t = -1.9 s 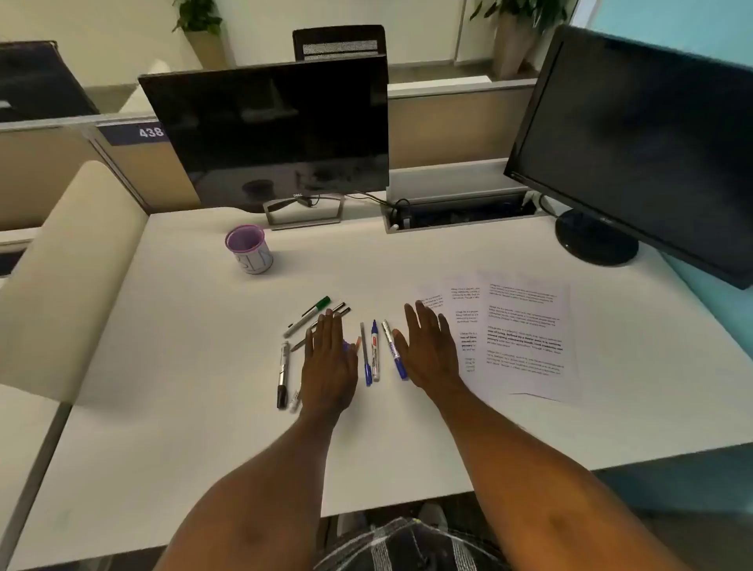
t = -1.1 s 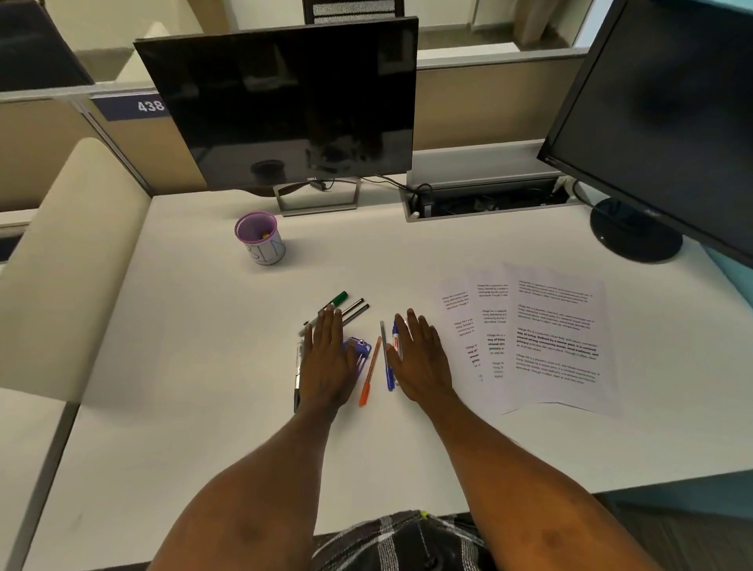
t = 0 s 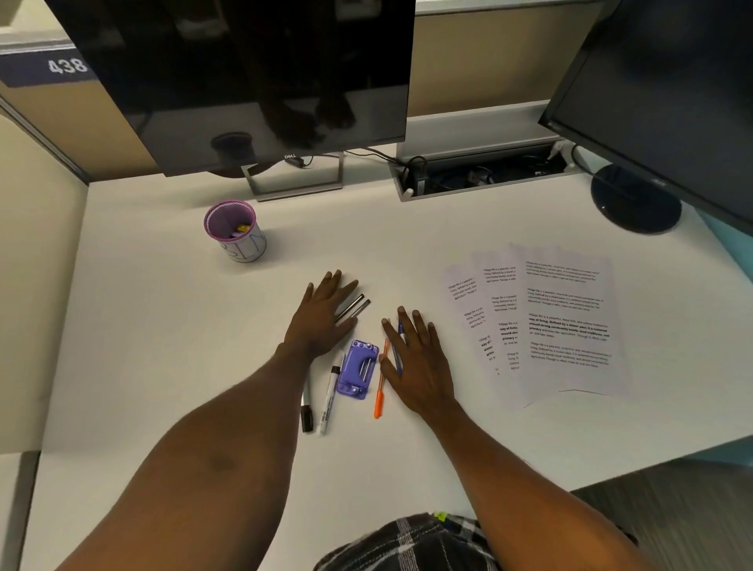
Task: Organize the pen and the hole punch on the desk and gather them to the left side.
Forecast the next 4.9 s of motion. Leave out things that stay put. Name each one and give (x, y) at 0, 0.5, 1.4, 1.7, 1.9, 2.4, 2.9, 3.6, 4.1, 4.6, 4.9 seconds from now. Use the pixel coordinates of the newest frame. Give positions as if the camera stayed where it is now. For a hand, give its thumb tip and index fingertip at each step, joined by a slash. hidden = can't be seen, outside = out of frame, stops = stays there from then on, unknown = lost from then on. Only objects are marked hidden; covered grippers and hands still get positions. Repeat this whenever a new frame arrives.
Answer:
green-capped marker: (317, 302) (305, 292) hidden hidden hidden hidden hidden hidden hidden hidden hidden
black-capped marker: (307, 405) (298, 403) (294, 427) (288, 429) (282, 431) (300, 434) (306, 471) (306, 471) (268, 438) (269, 376) (245, 329)
white pen with black band: (331, 394) (331, 394) (331, 394) (331, 394) (331, 394) (331, 394) (332, 398) (293, 392) (256, 370) (219, 359) (227, 362)
thin black-tipped pen: (349, 307) (314, 288) (283, 303) (282, 308) (258, 312) (263, 320) (295, 327) (276, 331) (231, 322) (190, 313) (205, 313)
orange pen: (381, 380) (398, 388) (405, 408) (407, 411) (406, 411) (407, 414) (403, 440) (351, 529) hidden hidden hidden
left hand: (355, 315)/(352, 277) (309, 308)/(314, 280) (290, 324)/(288, 303) (285, 335)/(283, 305) (262, 340)/(259, 312) (268, 353)/(268, 326) (337, 373)/(301, 336) (288, 371)/(273, 342) (252, 356)/(233, 332) (208, 343)/(190, 319) (217, 347)/(200, 320)
right hand: (381, 355)/(389, 318) (398, 358)/(400, 324) (405, 372)/(406, 337) (405, 373)/(405, 339) (405, 373)/(406, 338) (406, 376)/(406, 343) (403, 398)/(403, 363) (335, 474)/(330, 432) (281, 444)/(288, 400) (281, 406)/(286, 363) (254, 367)/(259, 326)

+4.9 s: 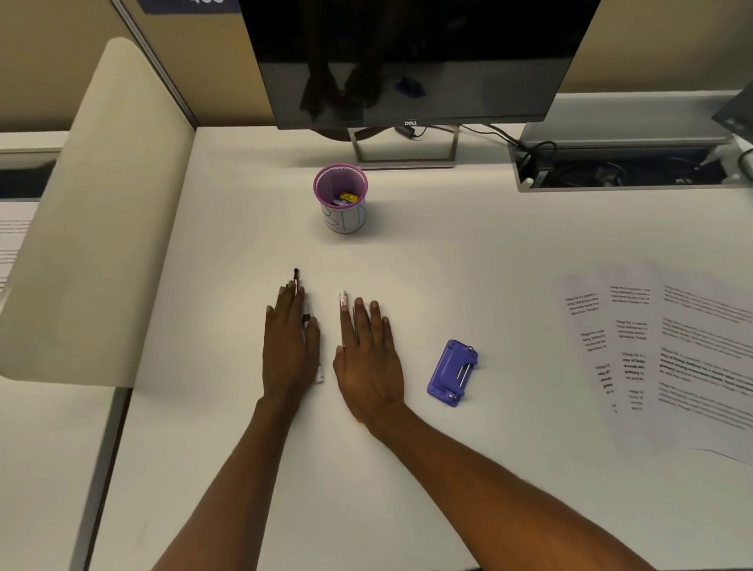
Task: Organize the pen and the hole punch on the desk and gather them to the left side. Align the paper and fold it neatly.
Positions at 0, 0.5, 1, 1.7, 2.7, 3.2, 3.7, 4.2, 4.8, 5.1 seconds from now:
green-capped marker: hidden hidden (284, 296) (284, 290) (273, 312) stops
black-capped marker: (344, 306) (313, 277) (305, 302) stops
white pen with black band: (312, 336) (304, 335) (297, 335) (296, 321) (292, 336) stops
blue ballpoint pen: hidden hidden (316, 298) (315, 301) (317, 324) stops
white pen with pointed blue cap: hidden hidden (325, 293) (324, 307) (324, 313) stops
blue-capped marker: hidden hidden (331, 284) (333, 291) (336, 315) stops
printed paper sheet: (707, 361) (707, 361) (707, 361) (707, 361) (707, 361) (707, 361) (683, 363) (673, 367) (653, 366) (645, 364)
printed paper sheet: (632, 352) (632, 352) (632, 352) (632, 352) (632, 352) (632, 352) (631, 352) (607, 352) (596, 352) (590, 352)
printed paper sheet: (592, 350) (592, 350) (592, 350) (592, 350) (592, 350) (592, 350) (605, 375) (588, 355) (604, 360) (608, 358)
left hand: (307, 319)/(293, 287) (296, 305)/(292, 281) (279, 306)/(271, 280) (291, 325)/(280, 296) (427, 330)/(407, 292) (596, 335)/(575, 300) (640, 299)/(622, 266) (601, 279)/(583, 254) (600, 280)/(593, 264) (593, 278)/(589, 263)
right hand: (342, 347)/(353, 305) (309, 312)/(319, 280) (325, 306)/(338, 272) (320, 340)/(339, 300) (463, 344)/(479, 310) (661, 365)/(678, 341) (745, 334)/outside (746, 315)/outside (717, 310)/(744, 282) (701, 306)/(728, 274)

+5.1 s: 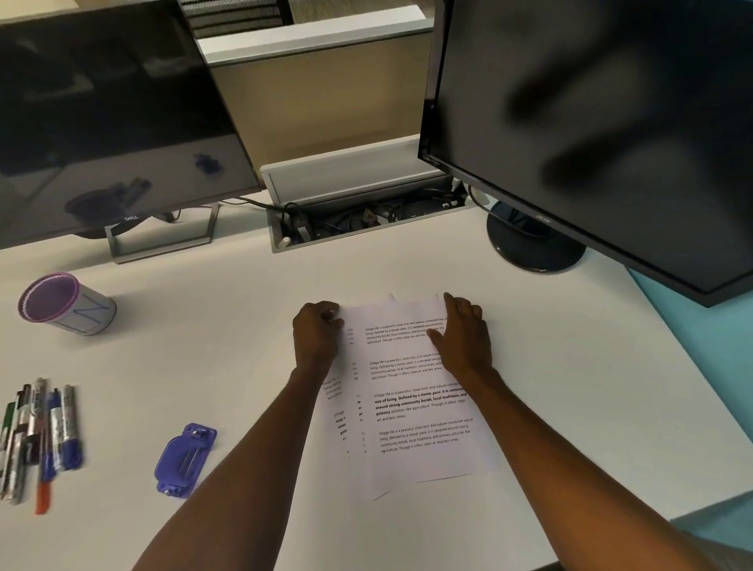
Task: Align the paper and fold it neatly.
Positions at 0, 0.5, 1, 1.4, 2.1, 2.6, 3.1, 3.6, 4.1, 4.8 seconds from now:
printed paper sheet: (418, 390) (406, 392) (405, 391) (405, 389) (403, 387) (402, 372) (398, 340) (397, 343) (394, 341) (377, 372)
printed paper sheet: (337, 406) (335, 410) (335, 410) (335, 410) (335, 410) (335, 410) (335, 410) (335, 410) (335, 410) (369, 392)
left hand: (336, 324)/(334, 310) (337, 324)/(335, 314) (334, 323)/(334, 315) (334, 308)/(341, 311) (350, 345)/(348, 338) (342, 333)/(346, 327) (341, 339)/(351, 325) (348, 364)/(355, 353) (349, 373)/(355, 360) (336, 397)/(339, 388)
right hand: (431, 329)/(449, 294) (416, 329)/(433, 296) (416, 330)/(433, 298) (417, 329)/(434, 296) (416, 330)/(437, 298) (440, 352)/(438, 336) (447, 343)/(448, 333) (436, 358)/(438, 343) (434, 368)/(435, 346) (429, 382)/(428, 369)

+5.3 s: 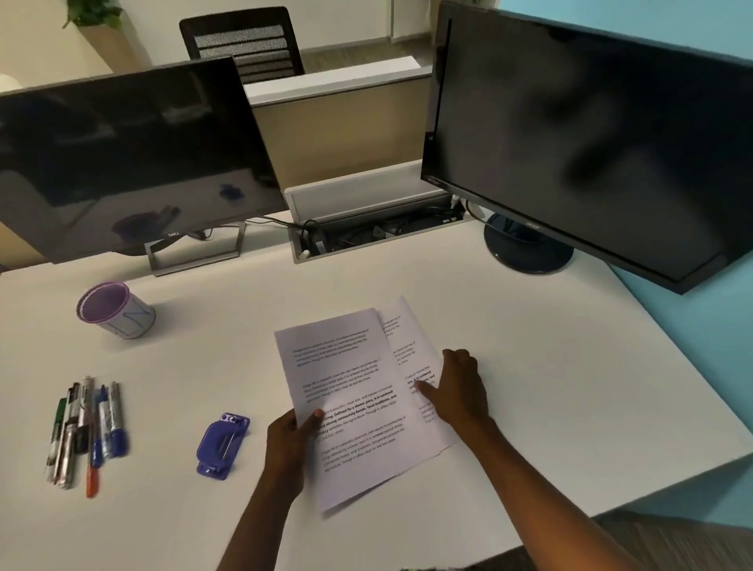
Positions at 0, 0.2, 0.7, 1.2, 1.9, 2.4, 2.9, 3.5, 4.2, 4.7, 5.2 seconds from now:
printed paper sheet: (351, 403) (349, 404) (352, 405) (369, 395) (326, 390) (317, 374) (344, 471) hidden hidden hidden hidden
printed paper sheet: (408, 365) (408, 364) (412, 372) (437, 327) (395, 349) (377, 371) (375, 380) (375, 375) (394, 392) (389, 371) (392, 312)
left hand: (322, 415)/(321, 410) (320, 413)/(320, 409) (322, 415)/(320, 410) (337, 402)/(336, 395) (317, 387)/(330, 391) (318, 385)/(331, 388) (326, 383)/(334, 380) (328, 374)/(334, 372) (342, 378)/(342, 385) (352, 348)/(354, 340) (350, 314)/(358, 307)
right hand: (418, 382)/(444, 360) (411, 385)/(439, 365) (419, 376)/(438, 360) (474, 309)/(472, 304) (445, 345)/(446, 338) (422, 365)/(424, 360) (418, 366)/(422, 360) (416, 342)/(435, 331) (428, 364)/(427, 356) (433, 352)/(434, 338) (440, 309)/(442, 290)

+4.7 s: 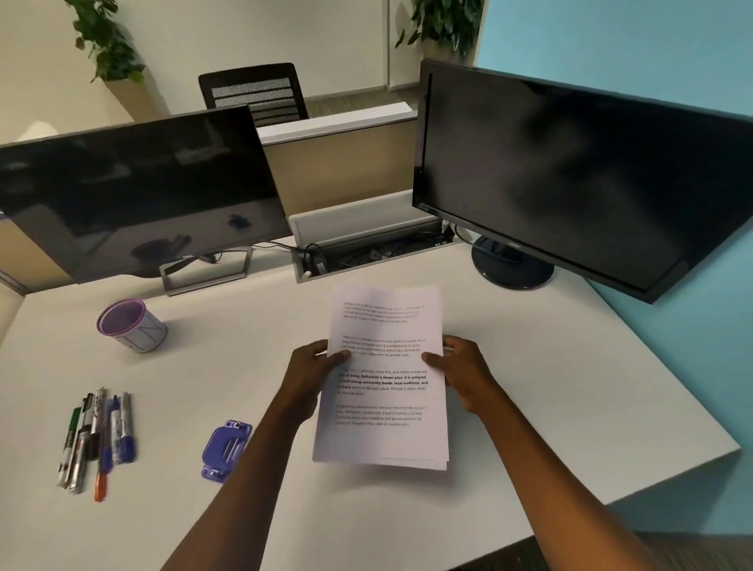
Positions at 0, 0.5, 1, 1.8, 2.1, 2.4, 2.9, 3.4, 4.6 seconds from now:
printed paper sheet: (384, 376) (384, 317) (383, 328) (349, 292) (371, 306) (399, 323) (398, 344) (395, 342) (380, 319)
left hand: (349, 353)/(351, 346) (346, 318)/(354, 312) (347, 325)/(352, 320) (326, 324)/(324, 307) (342, 338)/(332, 321) (313, 335)/(315, 322) (331, 346)/(335, 339) (334, 352)/(337, 343) (320, 315)/(318, 305)
right hand: (424, 357)/(424, 344) (427, 314)/(429, 297) (419, 322)/(417, 310) (431, 340)/(429, 329) (422, 338)/(425, 322) (454, 336)/(456, 324) (451, 349)/(454, 340) (449, 350)/(453, 337) (426, 306)/(421, 301)

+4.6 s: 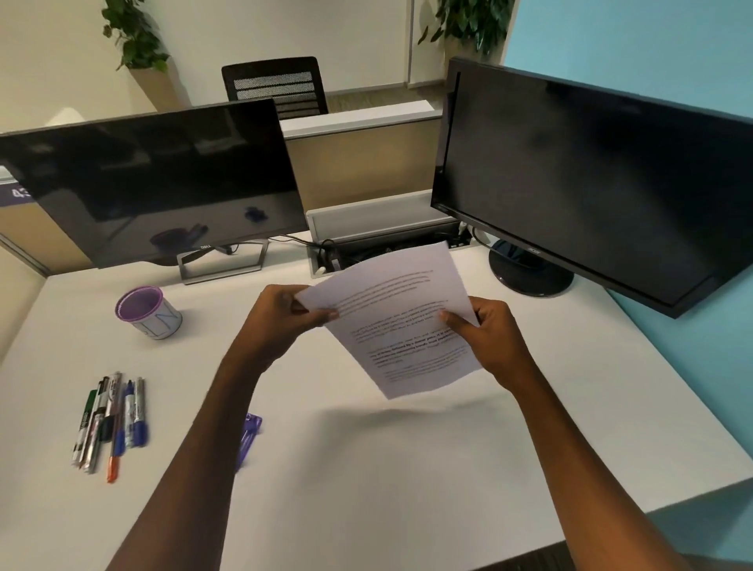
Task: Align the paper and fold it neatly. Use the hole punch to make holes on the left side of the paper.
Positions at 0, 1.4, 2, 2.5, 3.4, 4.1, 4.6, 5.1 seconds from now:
purple hole punch: (248, 438) (248, 438) (232, 440) (241, 435) (246, 427) stops
printed paper sheet: (397, 320) (325, 395) (324, 424) (324, 425) (313, 416) stops
left hand: (336, 314)/(334, 303) (239, 385)/(242, 380) (233, 424)/(225, 439) (236, 425)/(232, 427) (245, 415)/(239, 418) (245, 419)/(238, 417) (249, 425)/(236, 426) (251, 423)/(233, 430)
right hand: (444, 310)/(439, 305) (357, 386)/(361, 374) (352, 414)/(356, 405) (350, 417)/(353, 408) (337, 404)/(340, 394) (341, 399)/(346, 394) (350, 407)/(354, 404) (349, 407)/(353, 404)

